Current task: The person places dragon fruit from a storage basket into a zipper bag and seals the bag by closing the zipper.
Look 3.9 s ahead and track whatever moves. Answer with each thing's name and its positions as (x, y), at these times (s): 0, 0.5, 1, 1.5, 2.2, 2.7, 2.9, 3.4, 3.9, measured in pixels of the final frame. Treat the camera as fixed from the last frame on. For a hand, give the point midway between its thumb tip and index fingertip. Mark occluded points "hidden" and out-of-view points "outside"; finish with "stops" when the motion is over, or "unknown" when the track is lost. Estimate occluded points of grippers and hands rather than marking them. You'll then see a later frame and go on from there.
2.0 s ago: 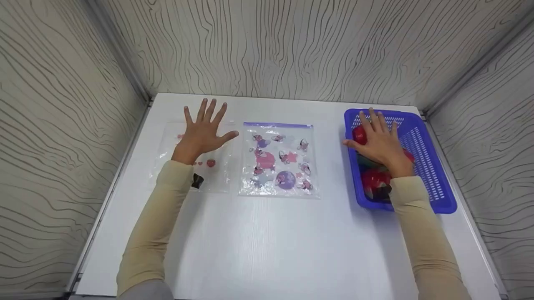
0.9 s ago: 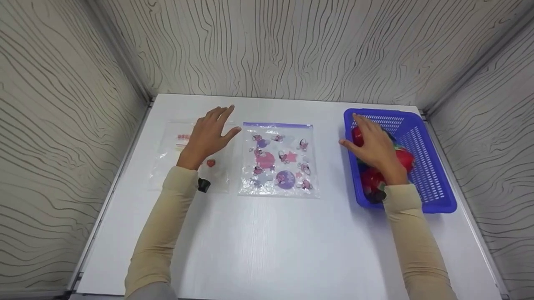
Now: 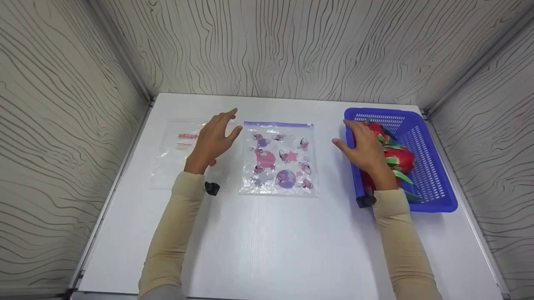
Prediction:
left hand: (246, 126) (249, 130) (253, 135) (255, 141) (257, 148) (257, 151) (256, 153) (255, 156) (254, 160)
right hand: (345, 138) (339, 142) (334, 147) (327, 150) (323, 156) (319, 160) (320, 161) stops

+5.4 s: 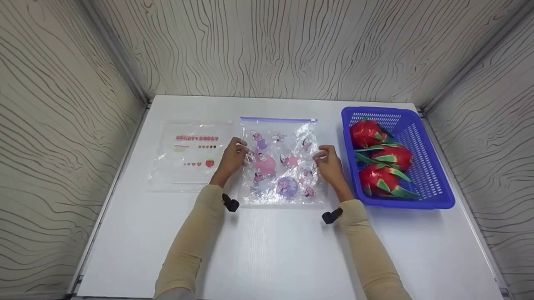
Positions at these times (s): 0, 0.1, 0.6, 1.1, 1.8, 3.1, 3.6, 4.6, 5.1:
cartoon-print bag with purple zipper: (279, 162) (279, 160) (277, 159) (276, 160) (270, 159) (273, 155) (274, 155) (269, 147) (269, 149)
left hand: (253, 154) (253, 152) (253, 146) (256, 143) (257, 131) (296, 140) (299, 139) stops
right hand: (324, 161) (323, 159) (322, 154) (325, 147) (321, 152) (317, 150) (311, 153) (300, 157) (302, 158)

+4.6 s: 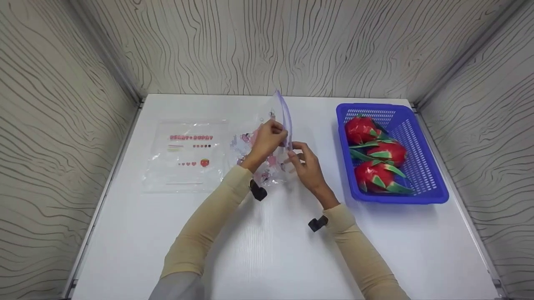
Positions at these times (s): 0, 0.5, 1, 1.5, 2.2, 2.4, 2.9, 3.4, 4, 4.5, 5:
left hand: (292, 138) (294, 141) (299, 149) (287, 146) (270, 140) (270, 140) (273, 138) stops
right hand: (296, 155) (297, 156) (299, 154) (306, 155) (313, 158) (310, 156) (307, 152) (308, 148) (312, 141) (322, 131) (339, 125)

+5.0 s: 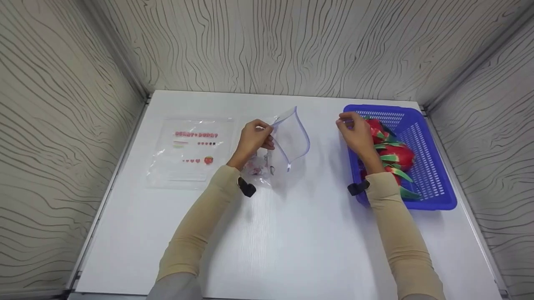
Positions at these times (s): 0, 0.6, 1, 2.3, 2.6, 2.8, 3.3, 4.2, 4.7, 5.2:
right hand: (345, 126) (362, 123) (369, 125) (378, 133) (378, 136) stops

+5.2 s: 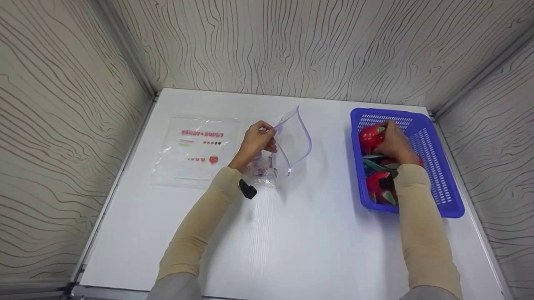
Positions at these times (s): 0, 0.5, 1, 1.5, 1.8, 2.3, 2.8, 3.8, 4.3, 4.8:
red dragon fruit: (374, 138) (374, 136) (375, 131) (374, 126) (372, 123) (370, 121) (366, 120) (355, 120) (343, 122) (336, 124)
right hand: (385, 144) (386, 141) (387, 137) (386, 132) (383, 130) (380, 129) (375, 127) (363, 127) (351, 128) (344, 130)

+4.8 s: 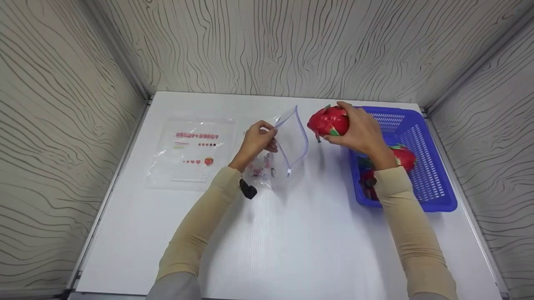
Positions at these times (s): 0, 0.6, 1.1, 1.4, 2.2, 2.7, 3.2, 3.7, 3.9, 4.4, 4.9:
red dragon fruit: (330, 122) (323, 126) (314, 130) (309, 132) (302, 139) (299, 142) (295, 145) (293, 150) stops
right hand: (338, 128) (330, 132) (321, 136) (316, 138) (308, 145) (304, 149) (303, 153) (300, 155) (299, 156) stops

